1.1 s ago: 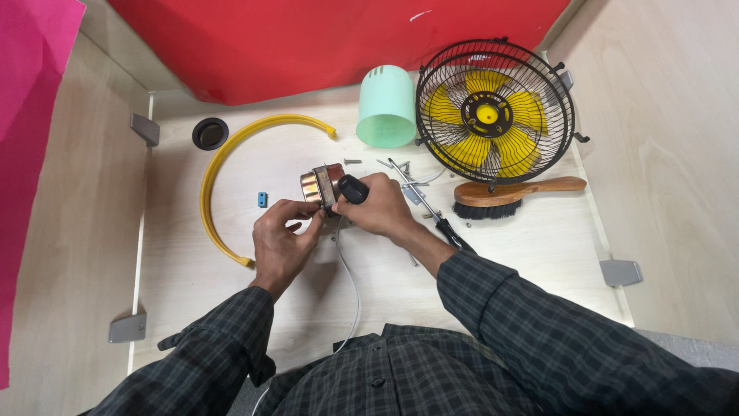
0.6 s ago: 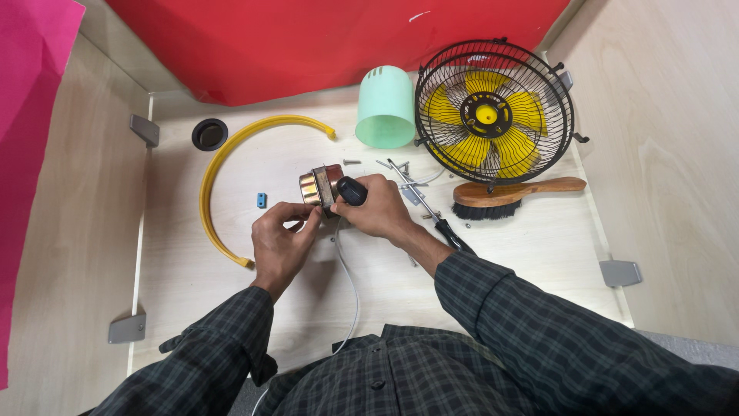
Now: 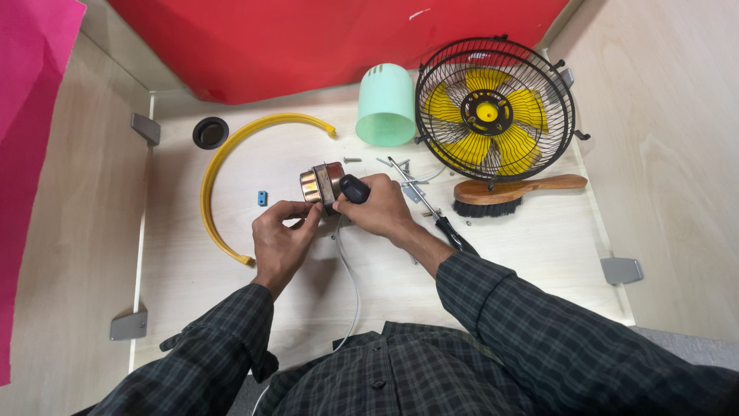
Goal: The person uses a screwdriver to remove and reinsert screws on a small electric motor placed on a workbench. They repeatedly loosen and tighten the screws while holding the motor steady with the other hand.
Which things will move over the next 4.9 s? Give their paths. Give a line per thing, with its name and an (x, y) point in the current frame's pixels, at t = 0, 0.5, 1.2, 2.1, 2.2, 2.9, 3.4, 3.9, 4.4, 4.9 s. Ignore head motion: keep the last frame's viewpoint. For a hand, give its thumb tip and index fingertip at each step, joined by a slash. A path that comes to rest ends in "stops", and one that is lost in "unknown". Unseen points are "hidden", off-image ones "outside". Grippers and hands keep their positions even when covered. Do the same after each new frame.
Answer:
black-handled screwdriver: (364, 199) (365, 201) (364, 202) (377, 204) (370, 198) (400, 187) stops
left hand: (318, 210)/(312, 210) (319, 213)/(314, 211) (317, 211)/(311, 210) (319, 213)/(313, 211) (319, 212)/(312, 211) (332, 216)/(309, 214) stops
right hand: (337, 208)/(344, 208) (337, 208)/(344, 206) (335, 208)/(343, 206) (339, 206)/(346, 198) (334, 207)/(343, 198) (417, 151)/(406, 172) (435, 163)/(418, 181) stops

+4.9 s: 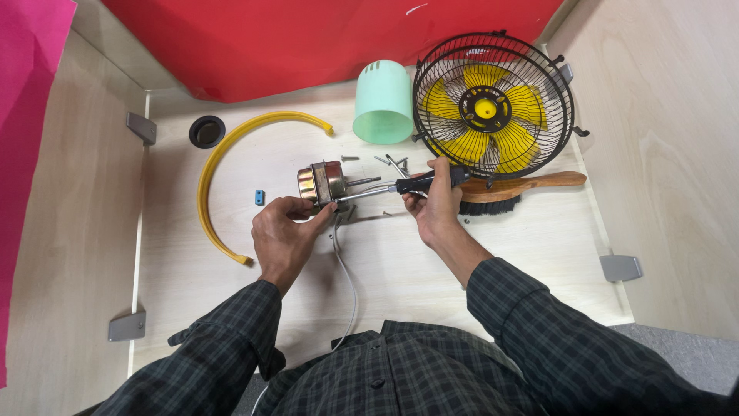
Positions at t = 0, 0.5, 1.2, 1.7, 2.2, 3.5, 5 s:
black-handled screwdriver: (403, 186) (402, 183) (400, 182) (401, 180) (400, 180) (406, 168) (361, 195)
right hand: (431, 160)/(418, 179) (430, 155)/(417, 174) (409, 172)/(424, 169) (413, 174)/(426, 164) (416, 165)/(431, 163) (437, 129)/(433, 123) (334, 206)/(342, 199)

